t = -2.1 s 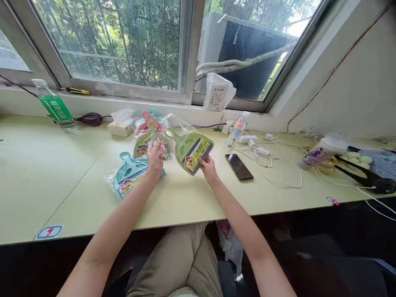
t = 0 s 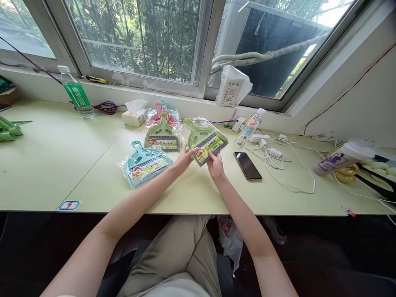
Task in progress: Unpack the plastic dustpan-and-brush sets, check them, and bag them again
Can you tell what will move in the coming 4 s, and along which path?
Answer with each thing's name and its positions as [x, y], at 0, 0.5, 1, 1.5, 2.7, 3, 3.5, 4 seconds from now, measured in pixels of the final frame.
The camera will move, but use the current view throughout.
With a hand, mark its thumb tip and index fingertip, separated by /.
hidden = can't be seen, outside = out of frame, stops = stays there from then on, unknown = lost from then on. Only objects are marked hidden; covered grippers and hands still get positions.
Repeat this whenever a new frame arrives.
green dustpan-and-brush set in clear wrap: [205, 140] [206, 142] [206, 142] [208, 140] [203, 143] [194, 140] [197, 147] [201, 148]
left hand: [199, 150]/[196, 140] [206, 157]/[200, 146] [199, 153]/[197, 145] [202, 152]/[201, 143] [198, 155]/[195, 144] [187, 149]/[185, 143] [188, 152]/[190, 150] [196, 156]/[195, 152]
right hand: [209, 150]/[211, 145] [210, 150]/[212, 145] [210, 150]/[212, 149] [212, 148]/[214, 146] [209, 151]/[211, 150] [220, 152]/[213, 144] [213, 149]/[211, 151] [211, 152]/[217, 145]

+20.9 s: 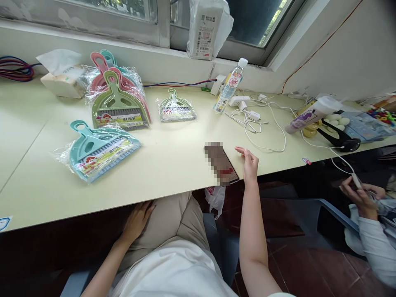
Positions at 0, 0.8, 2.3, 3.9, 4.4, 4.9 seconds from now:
teal plastic dustpan: [101, 147] [101, 147] [140, 106] [150, 119] [157, 110] [153, 121]
small teal hand brush: [104, 153] [104, 153] [140, 114] [152, 125] [159, 117] [154, 130]
clear plastic packaging bag: [96, 154] [96, 154] [132, 106] [117, 113] [99, 103] [86, 118]
colorful paper label card: [107, 159] [107, 159] [147, 136] [192, 137] stops
black smartphone: [222, 164] [224, 138] stops
left hand: [152, 207]/[154, 200] [89, 173]/[67, 165] [112, 109]/[121, 104] [79, 103]/[101, 96] [103, 102]/[66, 81] [142, 123]/[142, 110]
right hand: [247, 149]/[236, 149] [222, 151]/[236, 130] [157, 132]/[163, 126] [165, 127]/[169, 124] [170, 125]/[175, 121] [168, 125]/[167, 114]

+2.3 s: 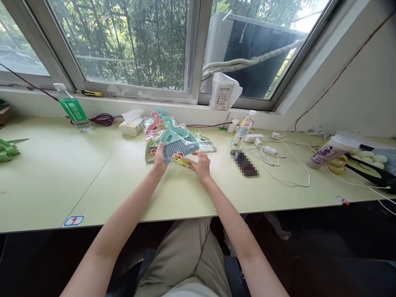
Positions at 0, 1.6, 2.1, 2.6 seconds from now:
teal plastic dustpan: [178, 140] [185, 149] [190, 143] [187, 151]
small teal hand brush: [178, 146] [188, 154] [193, 148] [190, 157]
clear plastic packaging bag: [172, 140] [160, 145] [154, 139] [145, 147]
colorful paper label card: [183, 162] [220, 163] stops
left hand: [161, 142]/[166, 139] [143, 138]/[156, 134] [162, 138]/[146, 127] [183, 152]/[181, 143]
right hand: [188, 159]/[192, 155] [196, 156]/[198, 153] [200, 154]/[203, 151] [198, 154]/[198, 146]

